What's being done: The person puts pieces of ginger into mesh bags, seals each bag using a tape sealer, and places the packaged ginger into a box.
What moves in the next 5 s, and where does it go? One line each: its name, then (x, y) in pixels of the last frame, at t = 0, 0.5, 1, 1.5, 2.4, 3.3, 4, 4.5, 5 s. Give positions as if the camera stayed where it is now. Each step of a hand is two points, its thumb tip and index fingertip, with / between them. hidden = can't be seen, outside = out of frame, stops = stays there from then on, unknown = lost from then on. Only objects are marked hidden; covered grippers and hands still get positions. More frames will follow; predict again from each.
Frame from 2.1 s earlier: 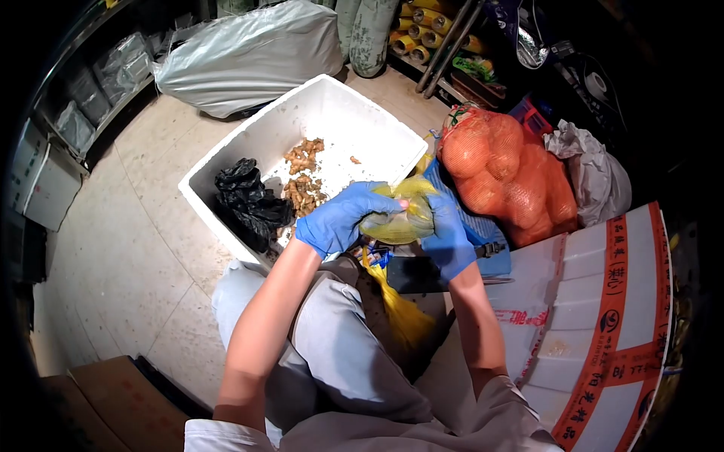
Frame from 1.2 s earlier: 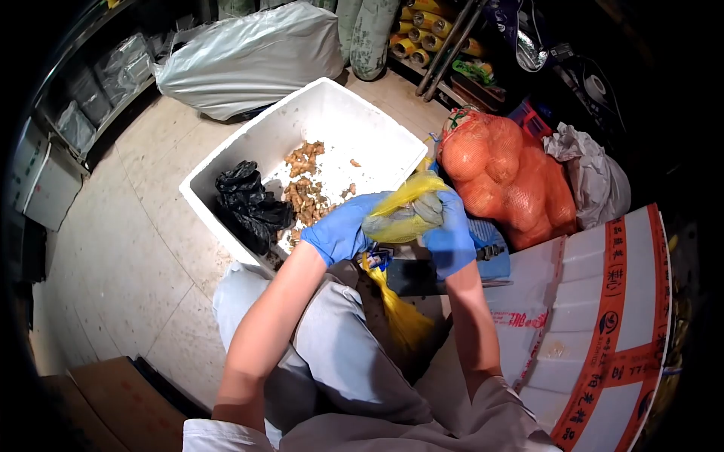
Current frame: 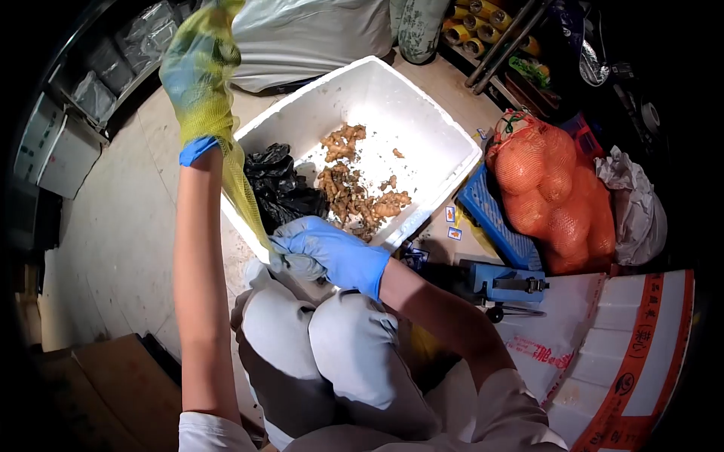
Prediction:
yellow mesh bag with label: (206, 102) (266, 188) (275, 186) (287, 189) (271, 192) (254, 180) (235, 217) (242, 232) (249, 210)
large branched ginger root: (342, 190) (342, 190) (329, 171) (328, 165) (300, 166) (325, 191) (235, 176) (245, 191) (250, 187)
left hand: (216, 22)/(215, 7) (263, 163)/(271, 163) (257, 169)/(283, 165) (281, 179)/(317, 167) (258, 170)/(278, 167) (285, 171)/(309, 139) (244, 227)/(244, 220) (254, 264)/(251, 256) (235, 188)/(244, 176)
right hand: (276, 250)/(280, 262) (344, 150)/(359, 142) (330, 155)/(340, 154) (351, 157)/(344, 150) (357, 136)/(361, 132) (335, 112)/(329, 124) (343, 203)/(346, 197) (384, 161)/(380, 160) (358, 135)/(352, 122)

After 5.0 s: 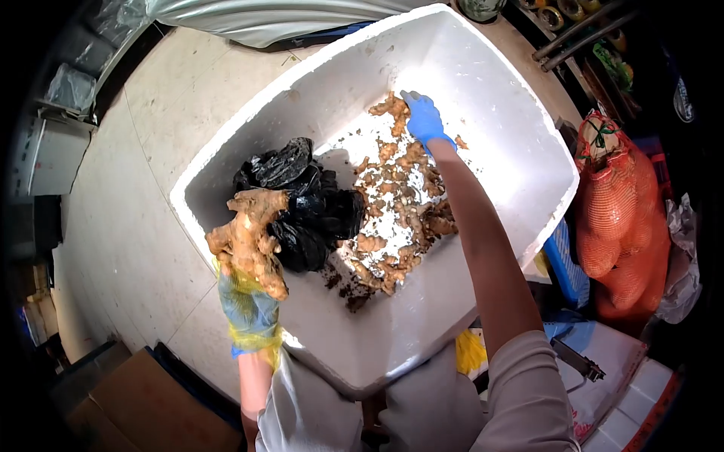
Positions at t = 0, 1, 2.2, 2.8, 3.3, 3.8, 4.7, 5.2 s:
yellow mesh bag with label: (250, 305) (253, 436) outside outside (620, 438) hidden hidden hidden
large branched ginger root: (249, 238) (399, 427) outside outside hidden (614, 451) hidden hidden
small knobbly ginger piece: (393, 110) hidden (425, 129) stops
left hand: (220, 266)/(233, 234) outside/(353, 321) outside/(552, 451) outside/(583, 435) unknown
right hand: (413, 116)/(405, 96) (501, 196)/(417, 201) outside unknown

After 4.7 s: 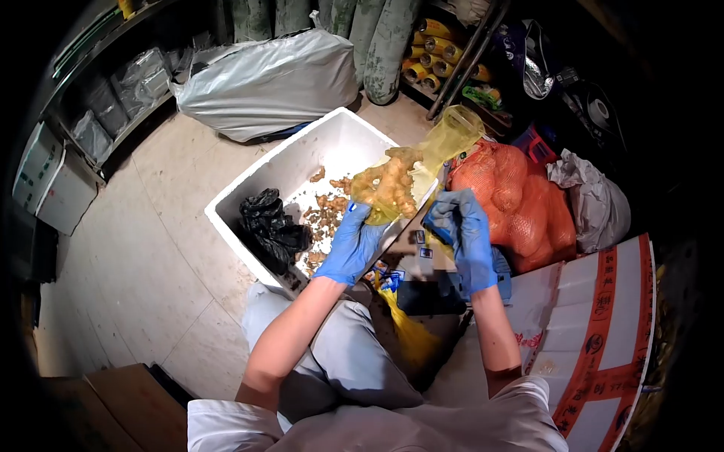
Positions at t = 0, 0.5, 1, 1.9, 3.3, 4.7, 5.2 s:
yellow mesh bag with label: (407, 172) (417, 202) (421, 211) (511, 204) (448, 301) (450, 275) (450, 290)
large branched ginger root: (387, 184) (408, 201) (409, 215) (500, 220) hidden hidden hidden
blue tape sealer with lever: (452, 290) (452, 290) (452, 290) (452, 290) (452, 290) (459, 302) (499, 285)
left hand: (370, 204)/(378, 184) (387, 210)/(386, 188) (391, 224)/(396, 198) (428, 194)/(427, 185) (441, 299)/(442, 290) (451, 281)/(450, 275) (457, 288)/(458, 282)
right hand: (467, 193)/(451, 195) (463, 188)/(455, 194) (499, 192)/(466, 192) (537, 148)/(538, 135) (487, 325)/(480, 322) (360, 314)/(361, 312) (452, 304)/(452, 297)

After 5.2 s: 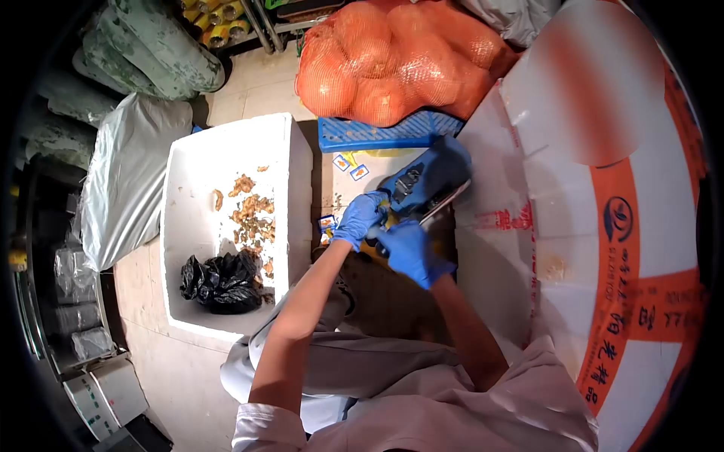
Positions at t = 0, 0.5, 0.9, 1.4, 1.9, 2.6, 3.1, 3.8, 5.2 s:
yellow mesh bag with label: (382, 217) (405, 286) (415, 284) (432, 284) hidden hidden hidden hidden hidden
large branched ginger root: hidden (404, 296) (419, 323) (425, 290) hidden hidden hidden hidden hidden
left hand: (388, 210)/(387, 200) (415, 273)/(418, 270) (373, 228)/(391, 217) (415, 314)/(407, 261) unknown
right hand: (381, 246)/(374, 239) (435, 262)/(434, 246) (416, 294)/(407, 286) (485, 221)/(455, 205) (505, 258)/(523, 227) (498, 238)/(482, 221) (513, 214)/(502, 205) (481, 254)/(474, 249) (336, 215)/(338, 209)

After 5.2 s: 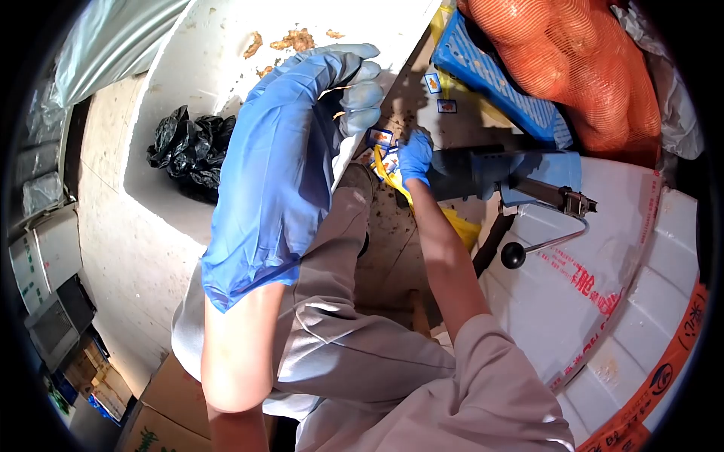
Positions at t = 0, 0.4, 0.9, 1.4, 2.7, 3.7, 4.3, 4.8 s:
left hand: (335, 66)/(366, 64) (333, 65)/(362, 60) (380, 98)/(392, 110) (359, 99)/(397, 97) (192, 198)/(189, 185) (216, 307)/(210, 238) (236, 285)/(224, 285) (265, 184)/(255, 215)
right hand: (403, 138)/(409, 134) (384, 139)/(391, 136) (438, 152)/(439, 141) (413, 305)/(404, 287) (272, 181)/(238, 158) (95, 156)/(113, 137) (323, 243)/(315, 226) (396, 240)/(389, 224)

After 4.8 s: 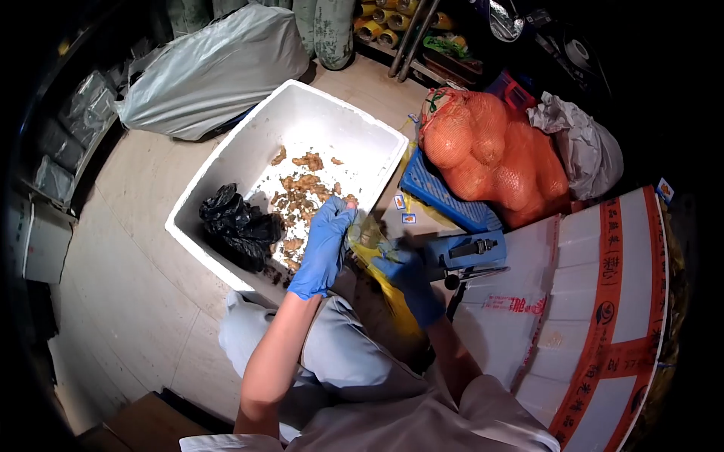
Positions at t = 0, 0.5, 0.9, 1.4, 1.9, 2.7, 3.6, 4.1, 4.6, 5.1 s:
yellow mesh bag with label: (366, 240) (376, 248) (388, 244) (381, 234) (383, 227) (385, 217) (383, 225) (372, 226) (381, 224) (370, 231)
left hand: (356, 208)/(352, 216) (353, 213)/(359, 213) (364, 222)/(358, 218) (369, 227)/(355, 221) (373, 224)/(370, 219) (357, 215)/(374, 211) (371, 228)/(375, 212) (347, 211)/(353, 207) (359, 213)/(359, 204) (347, 214)/(359, 208)
right hand: (386, 258)/(383, 248) (403, 245)/(398, 251) (417, 246)/(405, 230) (403, 240)/(406, 224) (401, 240)/(400, 223) (410, 198)/(407, 181) (398, 236)/(394, 213) (395, 239)/(387, 227) (397, 236)/(396, 219) (395, 234)/(388, 222)

